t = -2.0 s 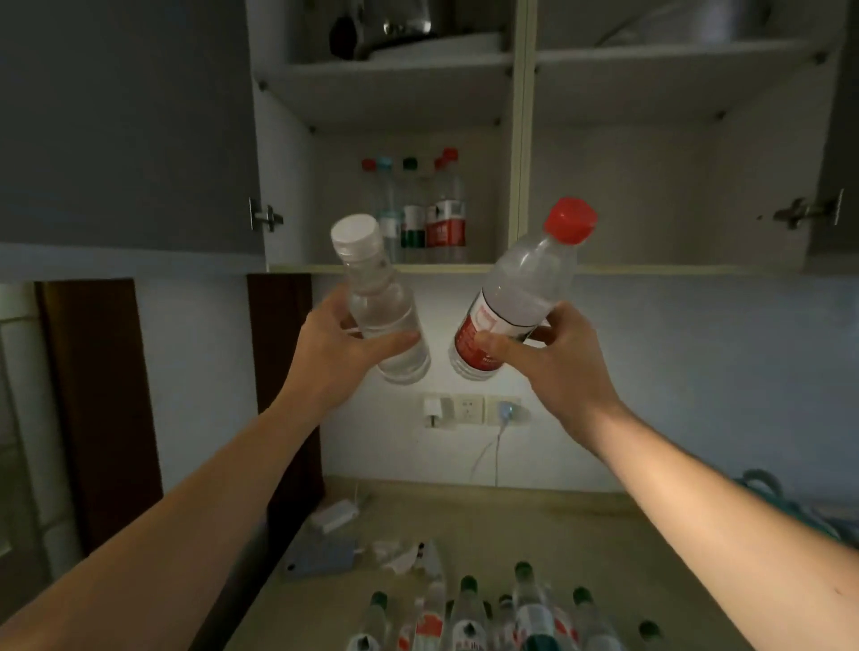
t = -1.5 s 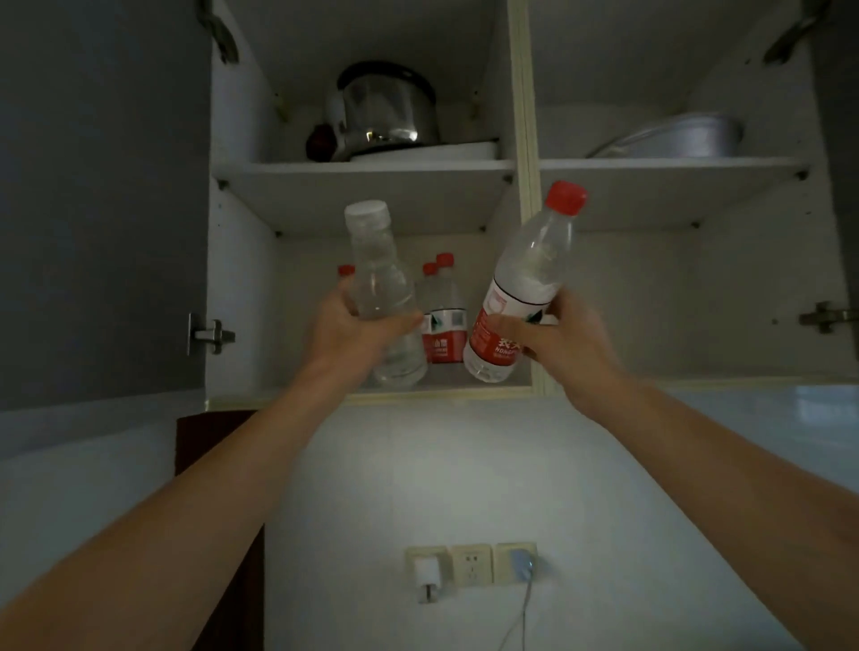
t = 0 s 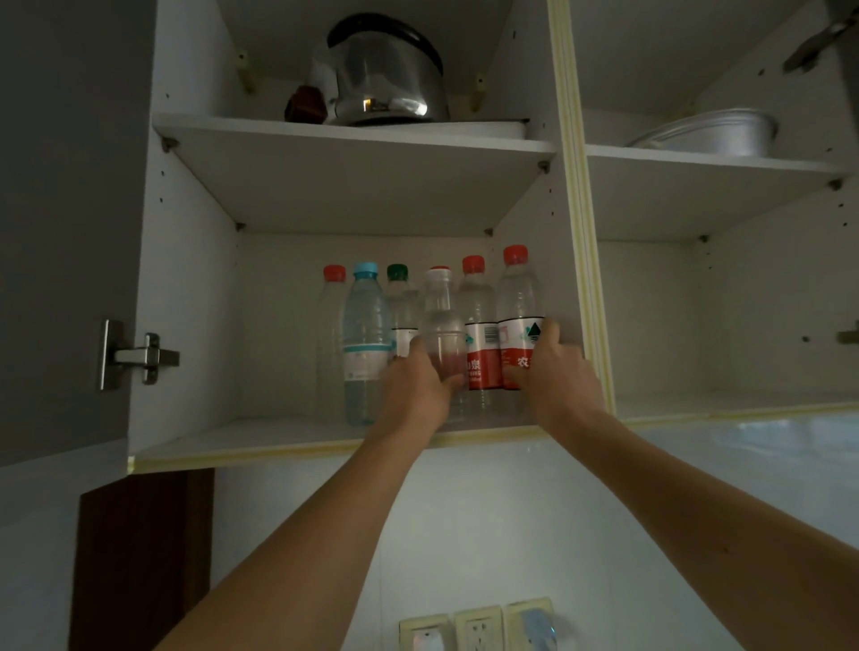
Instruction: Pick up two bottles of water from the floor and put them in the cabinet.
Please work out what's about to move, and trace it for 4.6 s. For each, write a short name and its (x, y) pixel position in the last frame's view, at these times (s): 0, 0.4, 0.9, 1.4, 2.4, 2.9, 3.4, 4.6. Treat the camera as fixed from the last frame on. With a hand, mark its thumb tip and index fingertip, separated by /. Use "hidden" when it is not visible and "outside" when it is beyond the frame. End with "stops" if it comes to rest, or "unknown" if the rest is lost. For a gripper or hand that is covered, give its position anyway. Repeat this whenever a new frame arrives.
unlabelled bottle with red cap: (330, 346) (330, 346) (330, 346) (318, 348) (261, 349) (254, 353) stops
blue-capped bottle: (365, 346) (365, 346) (365, 346) (361, 346) (304, 356) (297, 356) stops
left hand: (463, 373)/(435, 346) (424, 329)/(402, 307) (335, 357)/(307, 322) (326, 360)/(320, 341) (274, 382)/(273, 301) (250, 380)/(257, 300) (254, 371)/(250, 304) (415, 362)/(397, 319)
right hand: (503, 369)/(537, 340) (474, 365)/(494, 329) (349, 366)/(381, 325) (353, 366)/(373, 334) (302, 375)/(313, 357) (290, 372)/(308, 351) (299, 374)/(308, 365) (423, 363)/(454, 319)

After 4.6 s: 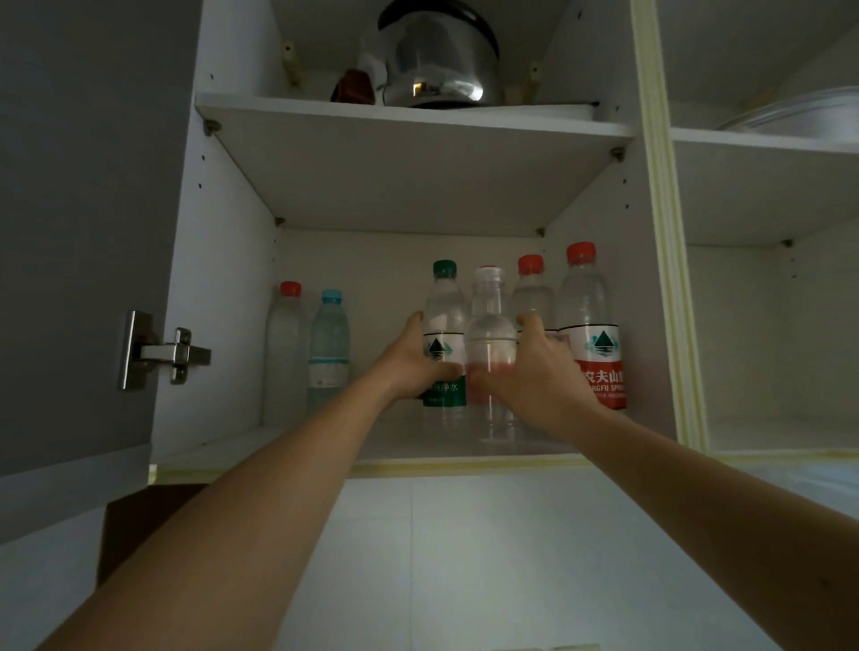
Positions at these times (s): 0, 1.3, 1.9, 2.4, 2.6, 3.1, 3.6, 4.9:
clear bottle with wide white cap: (493, 356) (411, 362) stops
red-capped bottle with red label: (591, 345) (591, 345) (591, 345) (591, 345) (591, 345) (584, 344) (582, 342) (568, 346)
green-capped bottle with green label: (444, 346) (366, 354) stops
red-capped bottle with red label: (534, 315) (534, 315) (534, 315) (534, 315) (534, 315) (534, 315) (534, 315) (504, 342)
red-capped bottle with red label: (451, 333) (451, 333) (451, 333) (451, 333) (451, 333) (451, 333) (505, 345) (469, 344)
left hand: (462, 372)/(442, 324) (374, 405)/(381, 295) (372, 397)/(377, 306) (368, 394)/(375, 307) (374, 379)/(374, 304) (507, 307)/(464, 278) (505, 310)/(473, 289) (489, 232)/(476, 264)
right hand: (473, 373)/(509, 325) (411, 407)/(402, 294) (412, 402)/(400, 311) (411, 398)/(402, 314) (418, 371)/(414, 308) (541, 347)/(594, 268) (566, 368)/(612, 303) (561, 369)/(598, 324)

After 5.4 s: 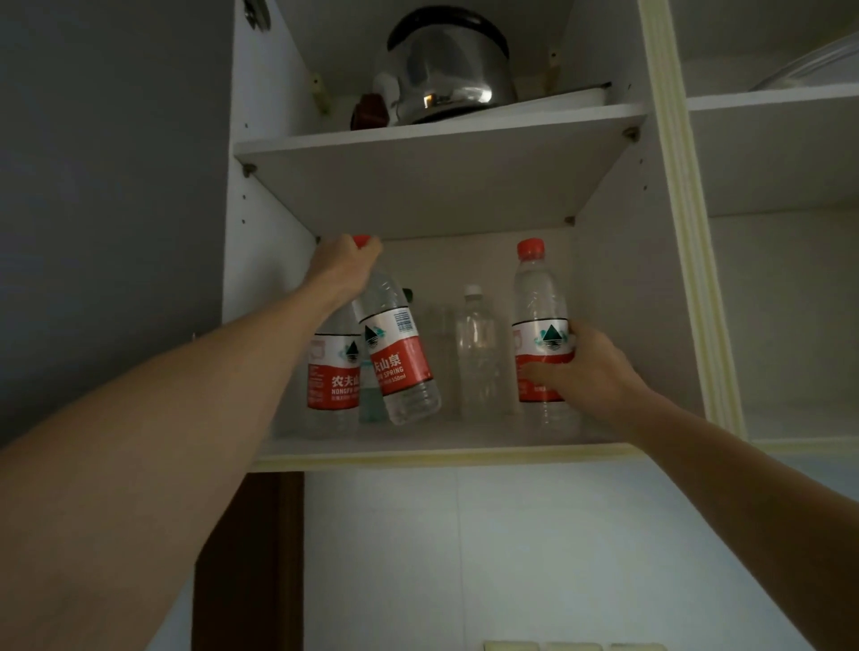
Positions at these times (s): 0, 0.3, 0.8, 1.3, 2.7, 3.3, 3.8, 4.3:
red-capped bottle with red label: (542, 338) (514, 340) (515, 341) (530, 340) (541, 345) (536, 346) (521, 350) (514, 346)
red-capped bottle with red label: (392, 336) (365, 349) (365, 352) (359, 349) stops
red-capped bottle with red label: (334, 349) (309, 353) stops
left hand: (376, 235)/(370, 269) (361, 258)/(332, 260) (378, 264)/(345, 272) (402, 263)/(366, 241) (479, 397)/(477, 311) (490, 392)/(480, 308) (490, 392)/(482, 307) (500, 367)/(483, 298)
right hand: (522, 369)/(537, 343) (495, 368)/(510, 344) (498, 370)/(515, 351) (512, 373)/(517, 360) (527, 377)/(543, 355) (529, 381)/(538, 365) (511, 381)/(522, 364) (520, 361)/(543, 357)

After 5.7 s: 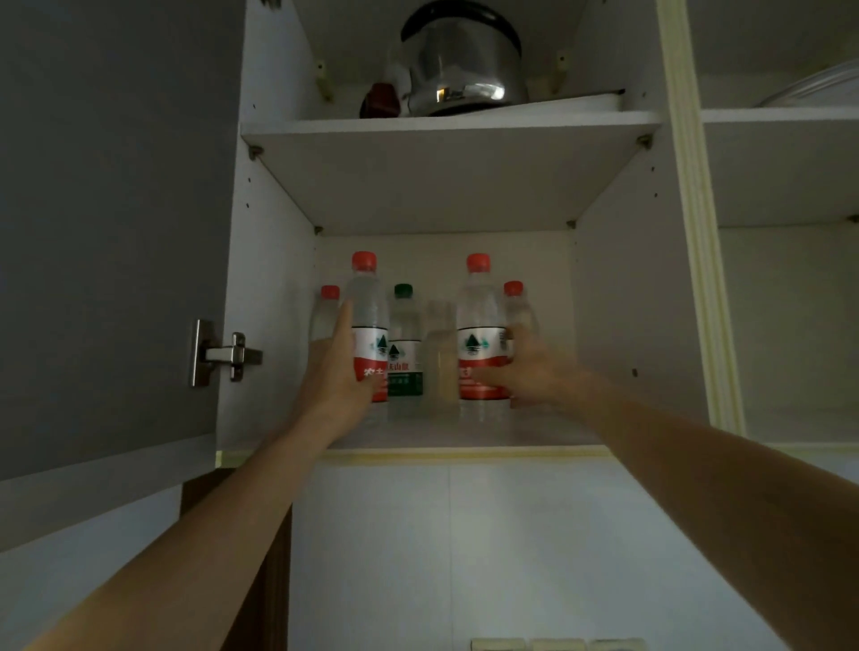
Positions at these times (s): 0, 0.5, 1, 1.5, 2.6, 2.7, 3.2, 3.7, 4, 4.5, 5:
red-capped bottle with red label: (482, 342) (549, 345) (549, 346) (557, 347) (671, 407) (671, 407) hidden hidden hidden hidden hidden
red-capped bottle with red label: (365, 344) (405, 342) (405, 343) (405, 344) (491, 412) (491, 412) hidden hidden hidden hidden hidden
left hand: (383, 376)/(354, 290) (437, 394)/(397, 303) (441, 404)/(396, 303) (448, 405)/(398, 304) (757, 542)/(722, 574) outside unknown
right hand: (466, 372)/(475, 354) (536, 384)/(560, 300) (548, 405)/(529, 306) (561, 398)/(539, 311) outside outside unknown

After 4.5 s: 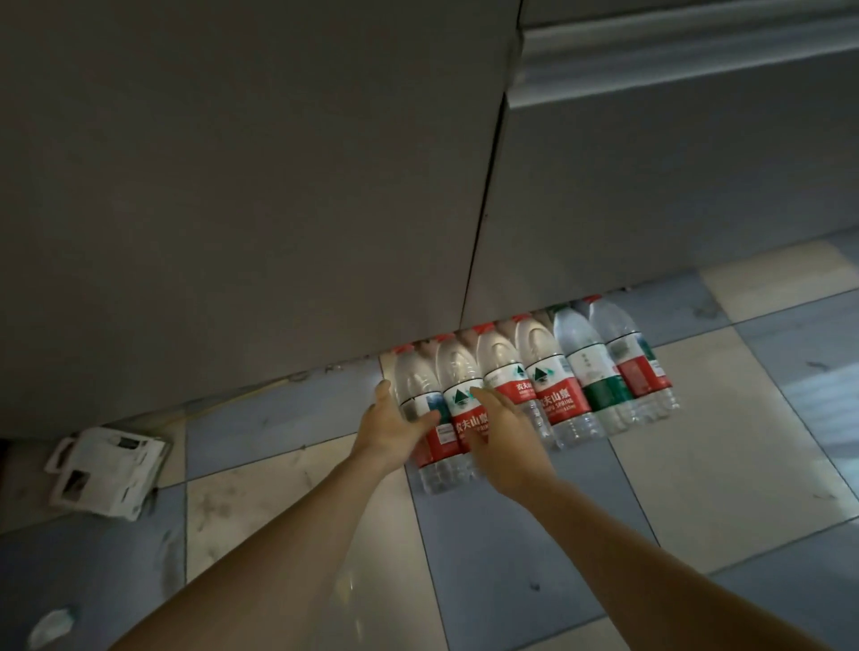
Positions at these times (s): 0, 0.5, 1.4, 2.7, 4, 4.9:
red-capped bottle with red label: (425, 419) (411, 485) (381, 464) (367, 465) hidden hidden
red-capped bottle with red label: (466, 405) hidden (415, 493) (416, 498) hidden hidden
left hand: (439, 412)/(396, 382) (433, 473)/(411, 450) (408, 403)/(381, 341) (415, 471)/(374, 417) unknown
right hand: (469, 424)/(472, 387) (465, 459)/(469, 425) (442, 385)/(460, 343) (433, 445)/(466, 393) unknown

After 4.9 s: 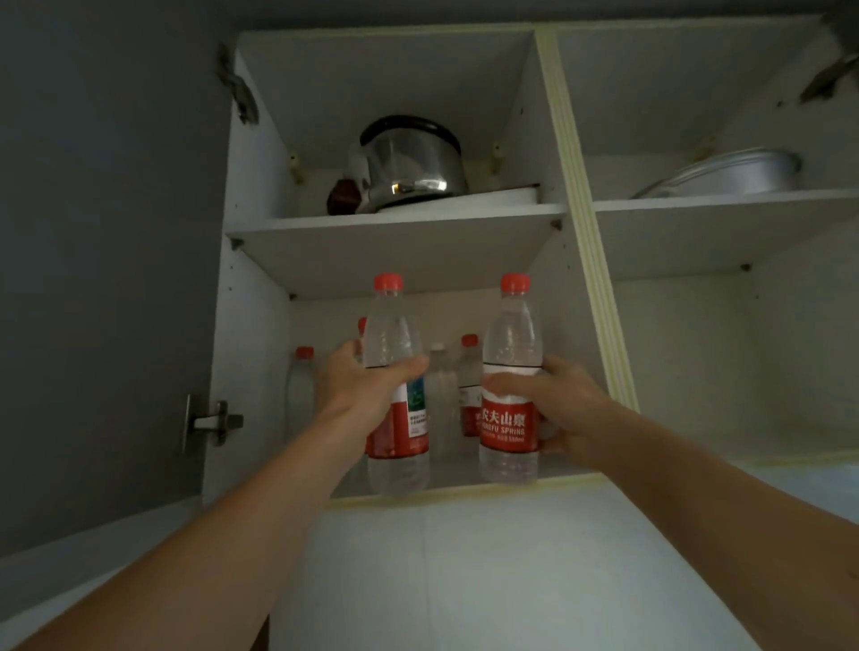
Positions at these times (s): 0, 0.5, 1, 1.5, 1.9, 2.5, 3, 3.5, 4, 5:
red-capped bottle with red label: (395, 387) (405, 396) (413, 396) (414, 409) (414, 409) hidden hidden hidden hidden hidden
red-capped bottle with red label: (511, 383) (500, 388) (476, 392) (482, 405) (482, 405) hidden hidden hidden hidden hidden
left hand: (429, 355)/(393, 347) (439, 408)/(395, 361) (440, 419)/(392, 375) (509, 467)/(485, 466) outside unknown
right hand: (480, 387)/(497, 364) (478, 436)/(488, 395) (456, 450)/(469, 412) (598, 535)/(593, 496) outside unknown

